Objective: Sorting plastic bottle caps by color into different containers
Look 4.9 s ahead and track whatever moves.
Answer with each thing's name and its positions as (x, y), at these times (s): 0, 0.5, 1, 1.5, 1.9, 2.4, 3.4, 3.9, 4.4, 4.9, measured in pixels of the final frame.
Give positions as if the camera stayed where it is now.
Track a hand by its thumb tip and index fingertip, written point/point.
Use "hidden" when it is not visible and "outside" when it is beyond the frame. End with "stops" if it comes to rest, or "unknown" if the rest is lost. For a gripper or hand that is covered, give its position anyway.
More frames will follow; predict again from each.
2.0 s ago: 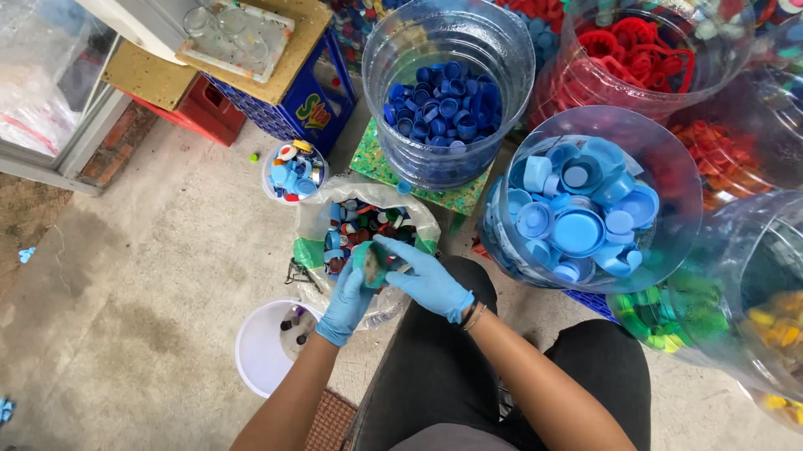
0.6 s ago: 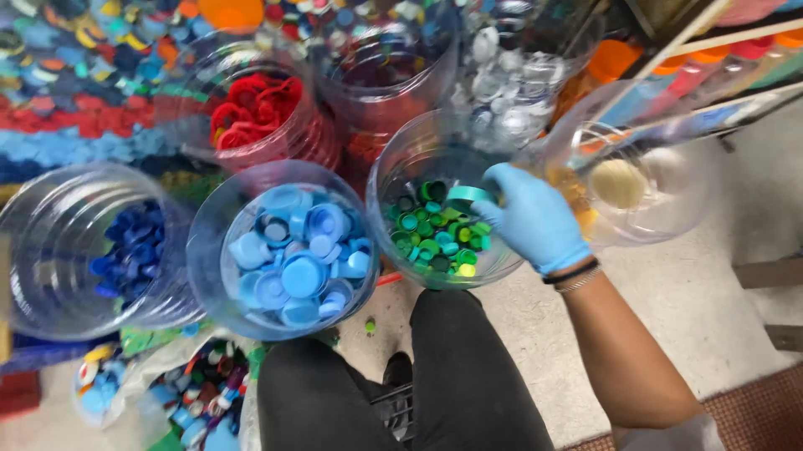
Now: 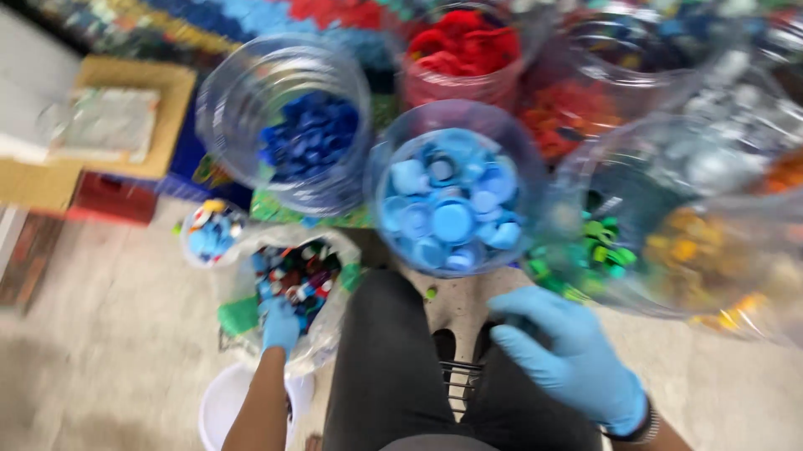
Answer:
pale blue lid with printed label: hidden (308, 303) (309, 304) (458, 197) (432, 200) stops
light blue embossed cap: hidden hidden hidden hidden hidden (282, 288) (291, 288) (317, 274) (345, 258) (458, 197)
left hand: (289, 307)/(290, 304) (290, 307)/(289, 281) (268, 301)/(275, 285) (275, 297)/(254, 288) (273, 291)/(271, 299) (257, 292)/(268, 284) (261, 282)/(285, 268) (254, 274)/(290, 251) (222, 287)/(266, 245) (284, 289)/(280, 285)
right hand: (502, 336)/(495, 309) (303, 313)/(288, 282) (284, 325)/(269, 276) (443, 226)/(447, 172) (403, 291)/(397, 250) (354, 312)/(349, 278) (277, 298)/(252, 272) (288, 291)/(279, 255) (334, 258)/(334, 225) (428, 209)/(452, 160)

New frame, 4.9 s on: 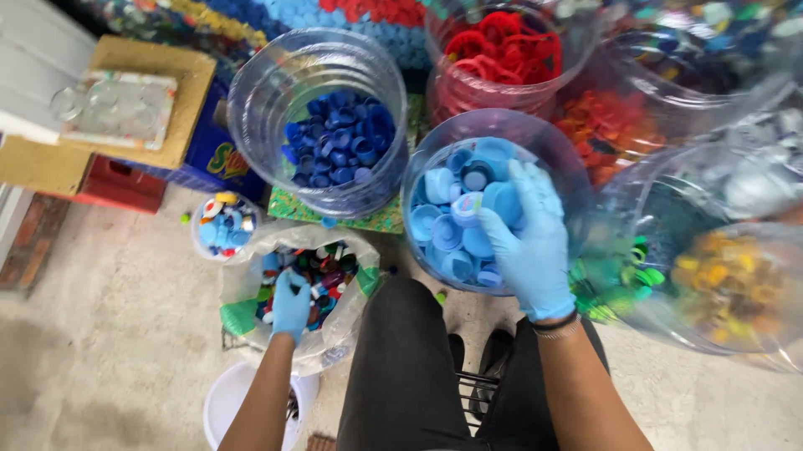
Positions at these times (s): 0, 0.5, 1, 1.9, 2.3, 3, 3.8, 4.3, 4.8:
large blue spout cap: hidden hidden hidden (289, 281) (284, 276) (426, 224) (464, 177) stops
light blue cup-shaped cap: hidden hidden hidden hidden (334, 256) (334, 256) (334, 256) (321, 265) (310, 272)
left hand: (303, 284)/(299, 281) (301, 268)/(265, 254) (309, 282)/(293, 273) (303, 287)/(272, 275) (284, 279)/(263, 254) (298, 282)/(288, 272) (310, 293)/(311, 286) (356, 261)/(346, 259) (300, 274)/(327, 274)
right hand: (481, 216)/(511, 165) (397, 302)/(394, 266) (391, 302)/(387, 269) (314, 298)/(313, 269) (315, 271)/(308, 256) (411, 257)/(420, 206) (436, 305)/(432, 269) (437, 314)/(432, 279) (395, 329)/(389, 292)

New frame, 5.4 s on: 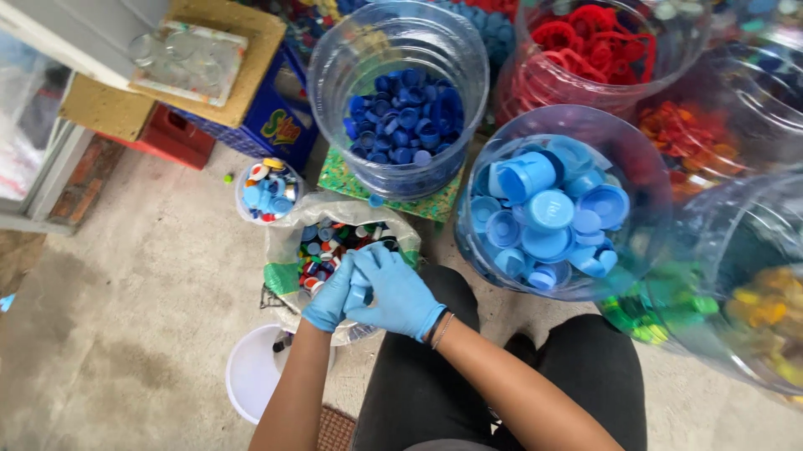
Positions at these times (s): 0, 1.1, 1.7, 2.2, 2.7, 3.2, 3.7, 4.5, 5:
light blue cup-shaped cap: (360, 282) (589, 209) (584, 198) stops
periwinkle blue lid: hidden hidden hidden hidden hidden (325, 252) (343, 256) (374, 246) (612, 170)
left hand: (350, 250)/(367, 259) (327, 263)/(313, 247) (330, 245)/(305, 226) (326, 232)/(309, 233) (338, 227)/(323, 234) (325, 248)/(330, 244) (318, 242)/(337, 240) (309, 237)/(321, 232) (315, 238)/(329, 234)
right hand: (349, 314)/(347, 254) (556, 208)/(600, 161) (433, 299)/(431, 260) (439, 296)/(436, 259) (439, 292)/(436, 257) (397, 278)/(391, 249) (338, 274)/(338, 236) (371, 250)/(370, 229) (598, 194)/(616, 159)

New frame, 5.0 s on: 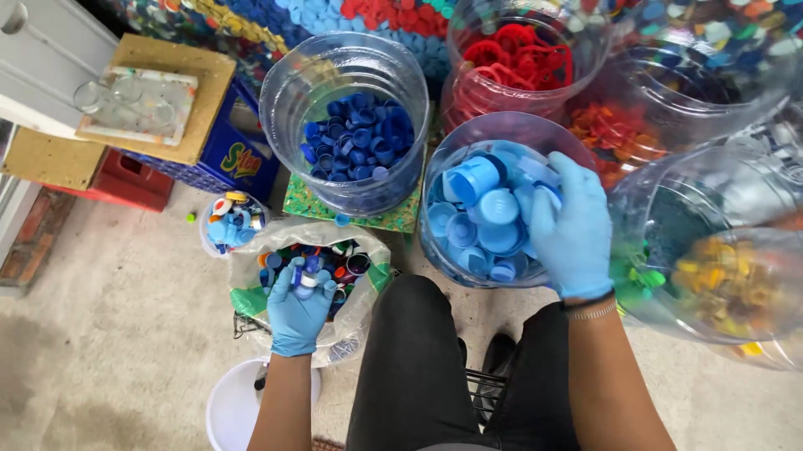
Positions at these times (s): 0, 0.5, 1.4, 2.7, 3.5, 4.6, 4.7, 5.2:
periwinkle blue lid: (540, 173) (555, 166) stops
small navy blue cap: (312, 264) (338, 261) (344, 260) hidden hidden hidden hidden hidden
small white cap: (309, 279) (332, 276) (336, 276) (330, 279) (321, 312) (318, 296) stops
small indigo cap: (299, 276) (321, 271) (325, 271) hidden hidden hidden hidden hidden
small pale lavender cap: (302, 291) (325, 288) (330, 290) (324, 293) hidden hidden hidden hidden
left hand: (285, 267)/(298, 261) (305, 262)/(322, 257) (310, 259)/(330, 256) (306, 260)/(327, 262) (315, 271)/(324, 298) (326, 252)/(322, 274) (335, 260)/(327, 266) (321, 259)/(312, 242)
right hand: (528, 194)/(537, 162) (377, 268)/(369, 243) (435, 249)/(415, 227) (328, 259)/(327, 253) (319, 304)/(314, 285) (324, 254)/(320, 258) (326, 248)/(321, 261) (317, 259)/(315, 264)

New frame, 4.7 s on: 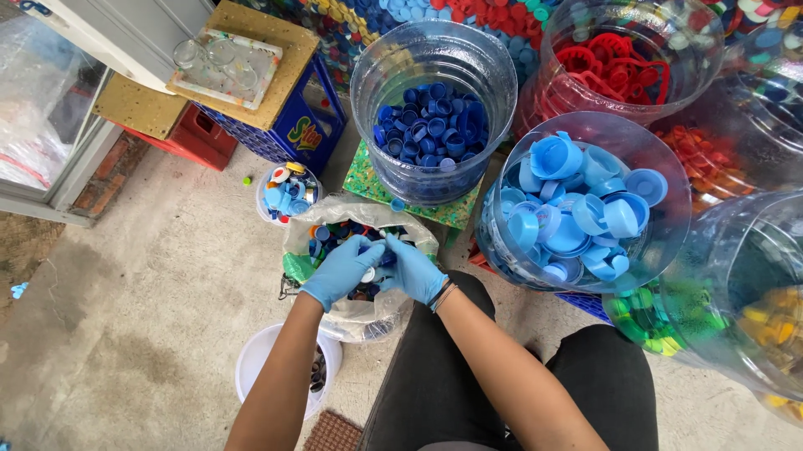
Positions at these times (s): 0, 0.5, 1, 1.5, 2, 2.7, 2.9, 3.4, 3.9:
small navy blue cap: hidden hidden hidden hidden hidden (346, 258) (348, 259) (407, 124) hidden
small white cap: (368, 274) (365, 274) (367, 276) (364, 272) (358, 273) (344, 273) (345, 274) (345, 270) (374, 264)
small indigo cap: hidden hidden hidden hidden hidden hidden hidden (346, 255) (372, 247)
left hand: (389, 247)/(377, 252) (377, 243)/(367, 226) (375, 247)/(377, 229) (371, 243)/(375, 224) (364, 237)/(368, 230) (340, 241)/(347, 258) (340, 240)/(340, 263) (342, 246)/(349, 251) (364, 235)/(374, 246)
right hand: (382, 234)/(374, 245) (371, 243)/(367, 247) (368, 249)/(371, 251) (369, 247)/(370, 245) (370, 244)/(367, 240) (358, 256)/(353, 247) (354, 256)/(346, 249) (414, 146)/(402, 110) (377, 263)/(374, 241)

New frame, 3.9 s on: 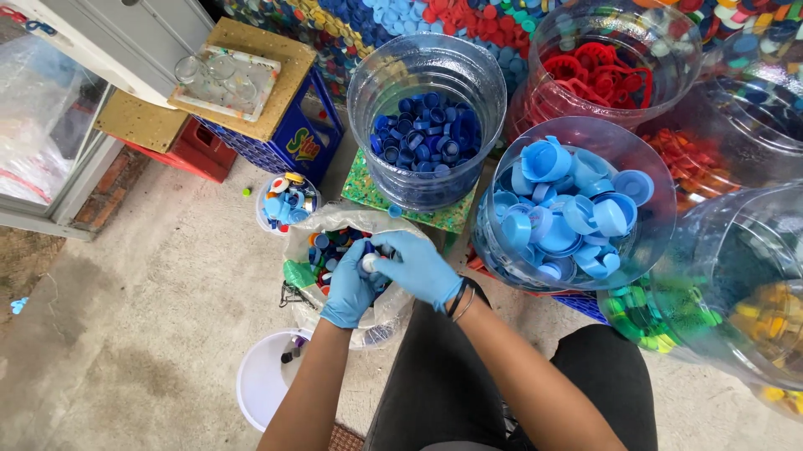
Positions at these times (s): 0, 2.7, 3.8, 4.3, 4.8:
small indigo cap: (368, 248) hidden (430, 149) hidden hidden
small pale lavender cap: hidden hidden (382, 325) (364, 307) (391, 234)
left hand: (360, 236)/(370, 247) (396, 272)/(392, 283) (361, 286)/(396, 290) (342, 275)/(387, 264) (344, 284)/(361, 278)
right hand: (373, 262)/(370, 241) outside (428, 165)/(437, 127) (363, 332)/(356, 292) (417, 193)/(403, 167)

